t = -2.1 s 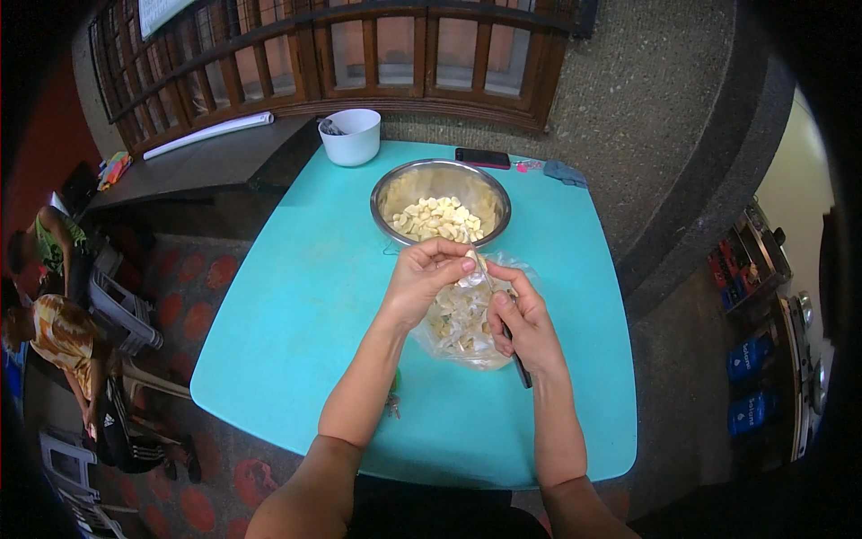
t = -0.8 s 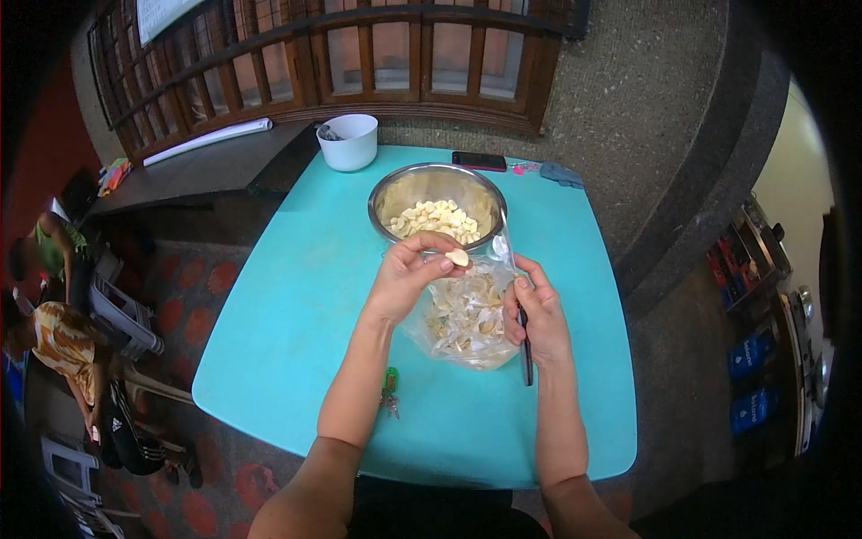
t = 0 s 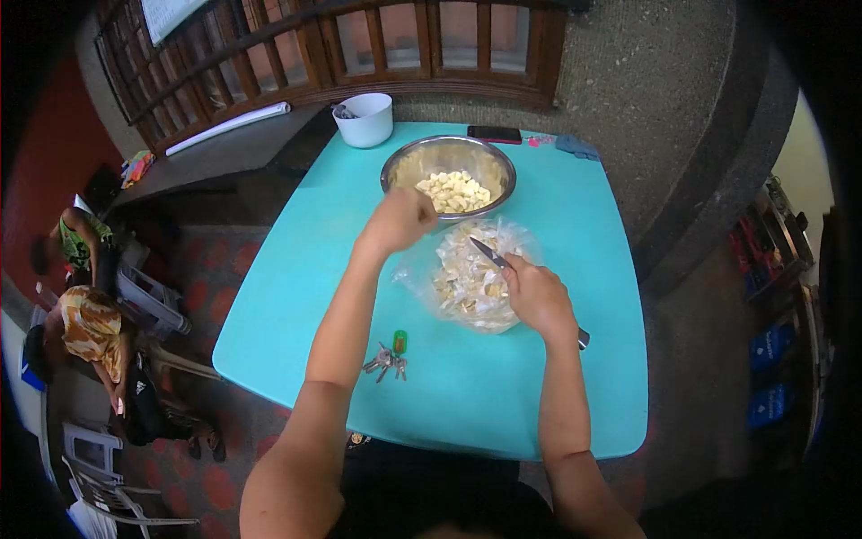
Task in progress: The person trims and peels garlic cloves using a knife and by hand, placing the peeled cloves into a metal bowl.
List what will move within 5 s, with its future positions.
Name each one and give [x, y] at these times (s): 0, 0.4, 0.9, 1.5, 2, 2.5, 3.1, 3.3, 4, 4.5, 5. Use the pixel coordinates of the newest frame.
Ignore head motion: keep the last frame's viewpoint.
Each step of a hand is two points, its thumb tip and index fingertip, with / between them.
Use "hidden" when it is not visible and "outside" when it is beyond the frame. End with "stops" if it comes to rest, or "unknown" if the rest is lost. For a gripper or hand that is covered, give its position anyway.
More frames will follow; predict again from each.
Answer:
black-handled knife: [523, 280] [534, 292] [545, 290] [543, 284] [538, 280] [539, 278] [506, 269] [497, 268] [489, 260] stops
left hand: [429, 224]/[429, 219] [432, 300]/[436, 298] [444, 298]/[443, 300] [443, 295]/[441, 292] [440, 302]/[444, 291] [454, 278]/[457, 256] [469, 261]/[471, 247] [469, 259]/[474, 241] [467, 242]/[469, 230] [469, 245]/[467, 233] [476, 247]/[477, 229]
right hand: [510, 271]/[510, 257] [511, 308]/[523, 292] [531, 299]/[542, 302] [531, 289]/[542, 294] [523, 284]/[534, 286] [522, 281]/[527, 273] [498, 272]/[495, 255] [495, 269]/[486, 249] [483, 264]/[477, 232] [480, 259]/[477, 237] [491, 241]/[489, 242]

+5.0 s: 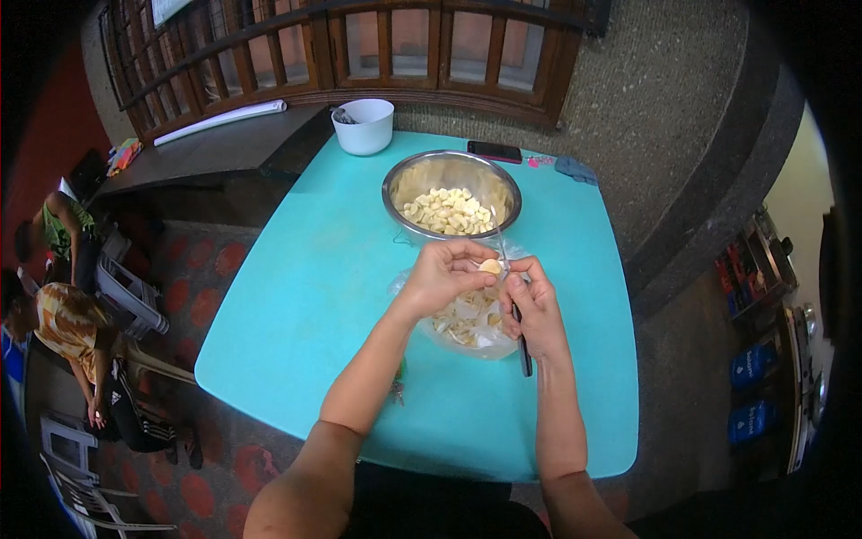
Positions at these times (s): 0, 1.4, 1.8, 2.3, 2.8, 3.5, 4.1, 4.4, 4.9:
garlic clove: [490, 267] [484, 254] [479, 250] [484, 252] [482, 254] [434, 237] hidden hidden hidden
left hand: [493, 278]/[493, 258] [485, 265]/[486, 247] [480, 255]/[485, 238] [483, 258]/[486, 241] [474, 253]/[484, 235] [440, 240]/[438, 227] [452, 258]/[453, 253] [449, 317]/[447, 309] [460, 334]/[459, 306]
right hand: [511, 274]/[507, 274] [521, 274]/[504, 259] [518, 273]/[502, 256] [508, 280]/[494, 259] [519, 275]/[499, 261] [507, 286]/[505, 265] [512, 295]/[511, 271] [515, 296]/[520, 267] [519, 296]/[523, 264]

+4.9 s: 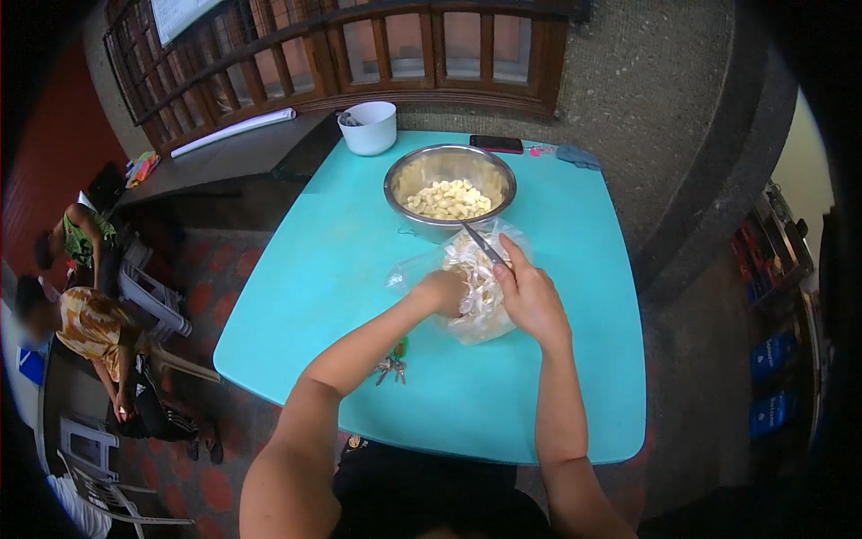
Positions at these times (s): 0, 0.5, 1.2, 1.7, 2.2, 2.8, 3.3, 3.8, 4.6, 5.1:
black-handled knife: [509, 271] [504, 271] [511, 269] [498, 263] [500, 260] [489, 258] [487, 257] [494, 253] [491, 262] [491, 260]
garlic clove: hidden hidden hidden hidden [486, 248] [475, 244] [478, 238] [485, 239] [477, 232] [470, 228]
left hand: [458, 314]/[458, 288] [453, 302]/[452, 290] [451, 275]/[459, 262] [475, 269]/[480, 262] [479, 249]/[485, 244] [469, 235]/[476, 234] [467, 232]/[477, 229] [478, 237]/[482, 234] [470, 230]/[473, 225] [474, 231]/[476, 217]
right hand: [501, 268]/[507, 239] [498, 268]/[503, 241] [504, 265]/[510, 238] [493, 264]/[495, 236] [496, 257]/[494, 233] [486, 259]/[483, 233] [483, 258]/[481, 230] [490, 245]/[487, 236] stops

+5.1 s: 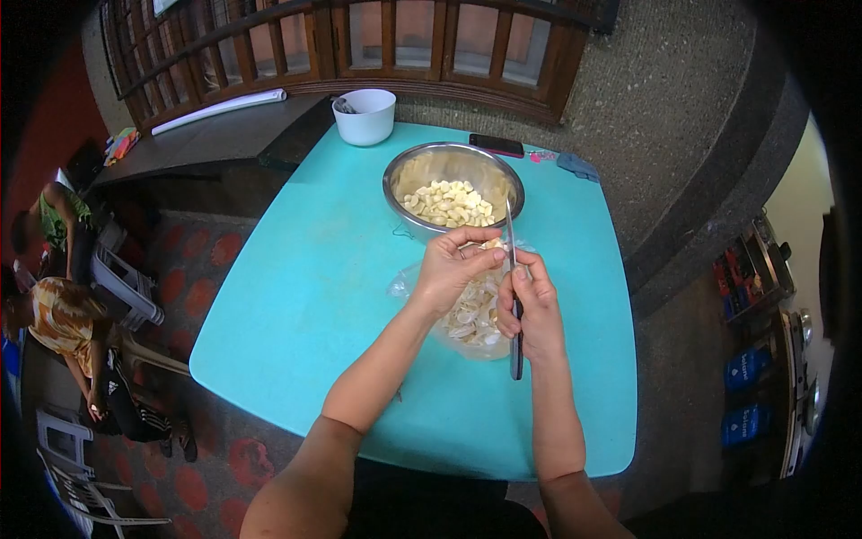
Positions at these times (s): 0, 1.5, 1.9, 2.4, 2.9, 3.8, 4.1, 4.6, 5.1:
black-handled knife: [515, 283] [512, 302] [508, 295] [513, 295] [511, 296] [530, 293] [534, 296] [536, 297] [528, 293]
left hand: [497, 249]/[498, 233] [488, 246]/[501, 228] [486, 250]/[494, 229] [479, 249]/[493, 231] [487, 248]/[493, 231] [454, 193]/[454, 180] [443, 288]/[444, 285] [444, 313]/[444, 303] [447, 308]/[447, 297]
right hand: [519, 268]/[508, 256] [509, 279]/[505, 246] [505, 283]/[499, 248] [510, 277]/[501, 246] [510, 279]/[498, 253] [528, 292]/[522, 268] stops

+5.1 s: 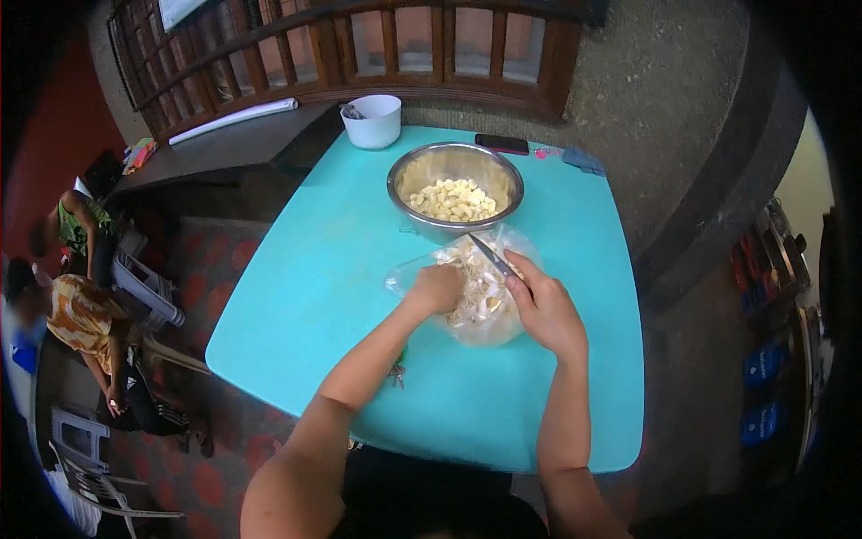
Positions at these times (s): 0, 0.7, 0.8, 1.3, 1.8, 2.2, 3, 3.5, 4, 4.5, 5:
black-handled knife: [517, 279] [501, 270] [500, 267] [497, 267] [499, 273] [493, 272] [499, 271] [499, 286] [504, 277] [509, 270] [501, 273]
left hand: [449, 300]/[448, 289] [474, 266]/[479, 258] [475, 254]/[475, 246] [477, 247]/[471, 239] [484, 253]/[481, 244] [475, 249]/[469, 244] [482, 249]/[477, 234] [476, 248]/[483, 229] [478, 249]/[483, 225] [462, 235]/[468, 215] [475, 245]/[474, 229]
right hand: [512, 279]/[510, 256] [501, 272]/[500, 244] [500, 269]/[498, 242] [494, 270]/[490, 240] [498, 263]/[489, 242] [488, 265]/[481, 242] [499, 255]/[490, 241] [494, 263]/[486, 239] [503, 258]/[489, 240] [510, 255]/[502, 233] [503, 256]/[491, 234]

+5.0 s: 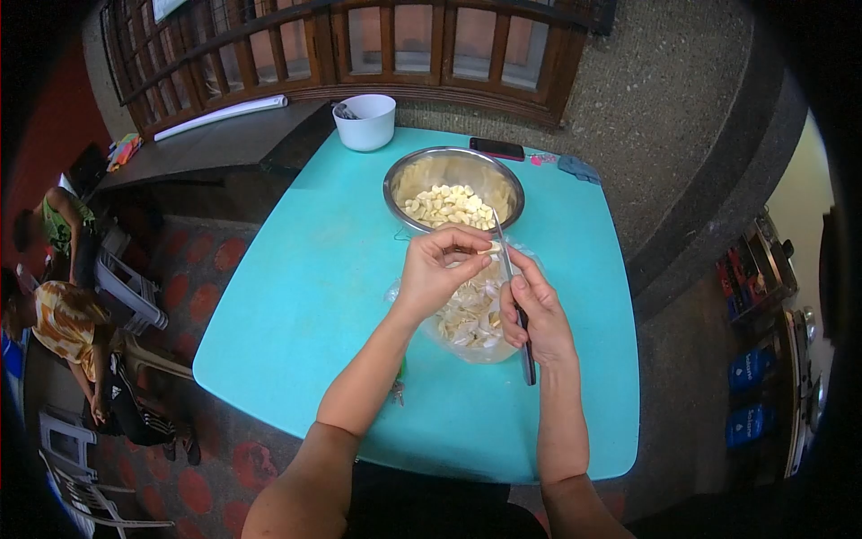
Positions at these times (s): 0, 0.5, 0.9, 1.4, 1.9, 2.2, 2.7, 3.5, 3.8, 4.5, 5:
black-handled knife: [513, 292] [518, 293] [516, 299] [517, 304] [517, 309] [517, 312] [523, 316] [532, 309] [548, 309] [540, 312] [545, 299]
garlic clove: [490, 249] [486, 244] [455, 221] hidden hidden hidden hidden hidden hidden hidden hidden
left hand: [487, 262]/[486, 245] [477, 246]/[478, 238] [454, 225]/[448, 218] [453, 185]/[452, 179] [452, 322]/[454, 318] [459, 339]/[459, 319] [461, 315]/[462, 308] [463, 303]/[472, 274] [453, 318]/[465, 291] [446, 287]/[459, 270] [435, 286]/[438, 267]
right hand: [518, 275]/[503, 251] [524, 275]/[505, 250] [514, 282]/[500, 258] [513, 300]/[504, 275] [510, 304]/[499, 277] [509, 305]/[501, 285] [511, 309]/[506, 293] [519, 307]/[521, 290] [527, 316]/[543, 286] [526, 305]/[533, 294] [538, 291]/[542, 285]

